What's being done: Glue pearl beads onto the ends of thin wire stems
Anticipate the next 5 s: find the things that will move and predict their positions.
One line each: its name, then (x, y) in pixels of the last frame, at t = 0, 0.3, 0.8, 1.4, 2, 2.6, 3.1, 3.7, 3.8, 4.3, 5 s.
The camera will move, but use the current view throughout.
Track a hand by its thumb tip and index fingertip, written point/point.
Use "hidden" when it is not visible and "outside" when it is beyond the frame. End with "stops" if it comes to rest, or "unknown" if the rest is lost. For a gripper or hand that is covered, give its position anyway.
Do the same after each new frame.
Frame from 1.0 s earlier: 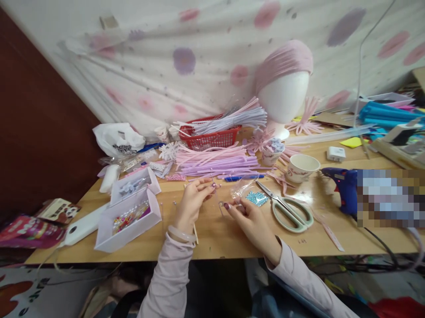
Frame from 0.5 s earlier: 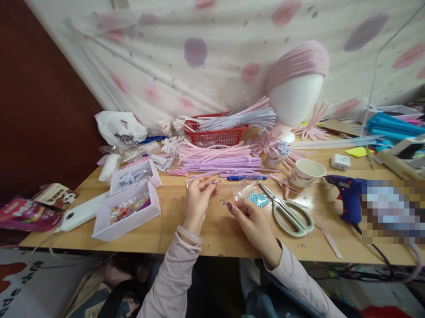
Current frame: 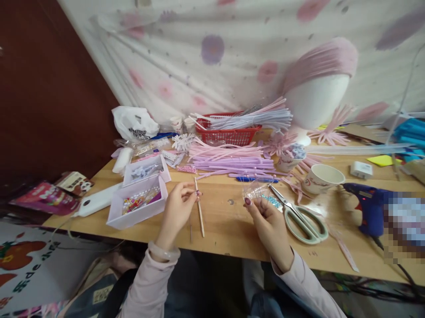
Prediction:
bent wire stem with pink pearl tips: (248, 197) (247, 198) (249, 197) (241, 209) (239, 200) (235, 194) (232, 202) (212, 211) (213, 210) (223, 197) (224, 195)
left hand: (200, 191)/(195, 185) (196, 198)/(194, 192) (201, 201)/(200, 194) (215, 196)/(219, 204) (138, 181)/(141, 183) (143, 187)/(142, 193) (182, 215)/(185, 218) (219, 206)/(224, 218) (219, 206)/(225, 219) (194, 227)/(198, 216) (199, 224)/(199, 231)
right hand: (247, 200)/(249, 211) (246, 200)/(245, 209) (244, 201)/(245, 209) (228, 215)/(229, 223) (227, 207)/(231, 218) (236, 189)/(231, 204) (231, 200)/(230, 212) (215, 220)/(211, 232) (215, 219)/(212, 231) (225, 206)/(224, 218) (226, 204)/(225, 213)

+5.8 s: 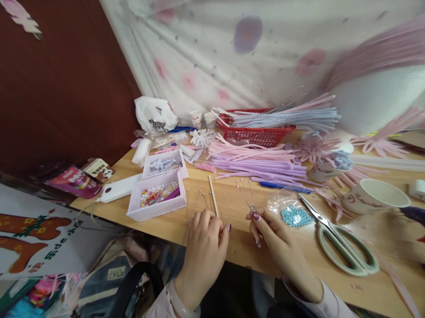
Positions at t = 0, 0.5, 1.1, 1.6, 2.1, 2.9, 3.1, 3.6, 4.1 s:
bent wire stem with pink pearl tips: (250, 201) (250, 202) (265, 202) (264, 203) (265, 203) (257, 202) (240, 200) (221, 192) (220, 187)
bent thin wire stem: (214, 208) (214, 209) (246, 216) (247, 216) (245, 216) (239, 218) (239, 218) hidden hidden
left hand: (221, 225)/(222, 235) (223, 226)/(224, 235) (246, 229)/(246, 234) (249, 229)/(247, 234) (240, 228)/(242, 231) (212, 239)/(218, 230) (206, 234)/(207, 232) (190, 224)/(188, 228) (184, 222)/(184, 234)
right hand: (253, 211)/(251, 220) (254, 211)/(251, 221) (268, 209)/(259, 216) (266, 210)/(260, 218) (268, 208)/(260, 215) (258, 209)/(255, 215) (242, 204)/(244, 215) (222, 197)/(231, 212) (222, 189)/(227, 202)

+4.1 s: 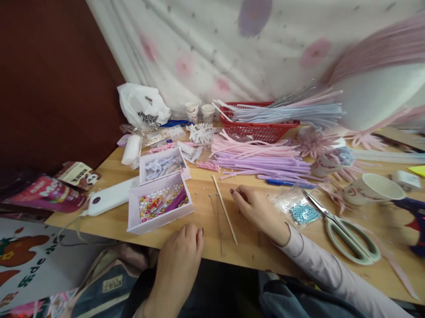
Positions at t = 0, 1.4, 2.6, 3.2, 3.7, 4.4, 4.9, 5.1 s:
bent wire stem with pink pearl tips: (234, 191) hidden (239, 211) stops
bent thin wire stem: hidden (284, 233) (275, 227) (272, 230) (269, 230) (267, 225) stops
left hand: (196, 231)/(197, 244) (296, 225)/(278, 250) (287, 217)/(260, 237) (275, 206)/(257, 222) (263, 207)/(246, 201) (217, 141)/(217, 135) (222, 129)/(221, 123) (219, 123)/(219, 116)
right hand: (233, 191)/(240, 205) (293, 244)/(282, 268) (286, 233)/(288, 265) (286, 235)/(292, 268) (282, 236)/(285, 268) (278, 226)/(271, 254) unknown

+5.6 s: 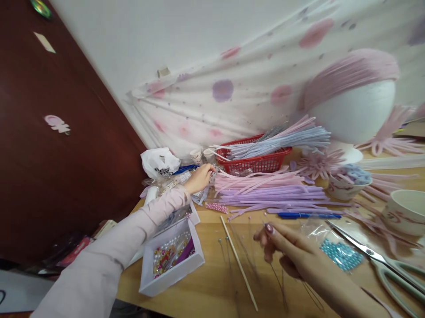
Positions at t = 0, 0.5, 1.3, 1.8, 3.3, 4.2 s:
clear bag of pink pearl beads: (216, 207) (216, 206) (223, 201) (226, 208) (218, 212) (209, 217)
left hand: (218, 174)/(217, 168) (215, 176)/(218, 175) (216, 180)/(219, 173) (213, 190)/(220, 184) (210, 195)/(216, 197) (192, 177)/(194, 174)

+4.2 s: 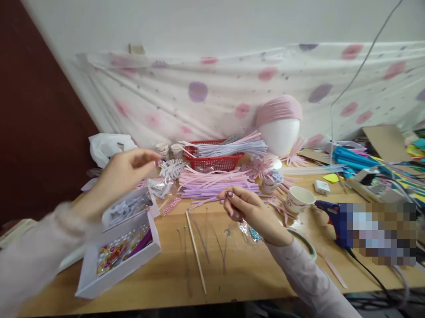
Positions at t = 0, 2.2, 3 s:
blue hot glue gun: (337, 218) (298, 243) (296, 247)
bent thin wire stem: (223, 252) (228, 245) (232, 256)
left hand: (160, 165)/(162, 163) (233, 240)/(238, 243) (233, 248)/(239, 258)
right hand: (225, 191)/(219, 200) (297, 240)/(281, 256) (307, 246)/(277, 248)

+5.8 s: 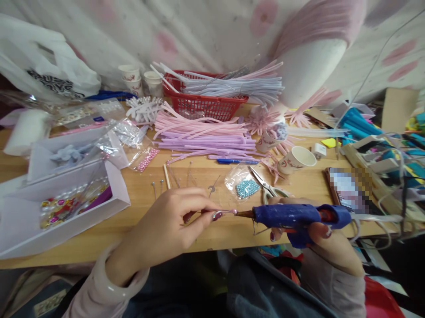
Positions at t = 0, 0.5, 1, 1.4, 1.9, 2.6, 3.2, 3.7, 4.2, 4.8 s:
blue hot glue gun: (299, 220) (368, 222) (341, 197) (328, 185) stops
bent thin wire stem: (221, 213) (213, 202) (235, 203) (241, 198) (260, 200) (275, 184) (271, 186) (275, 187) (274, 188) (287, 191)
left hand: (211, 208)/(223, 216) (217, 208)/(219, 215) (242, 206)/(242, 208) (250, 196)/(249, 202) (270, 191)/(261, 191) (233, 195)/(246, 192) (224, 165)/(226, 162) (228, 166)/(225, 165) (231, 193)/(233, 190) (234, 182)/(236, 176)
right hand: (311, 226)/(276, 240) (357, 214)/(343, 223) unknown

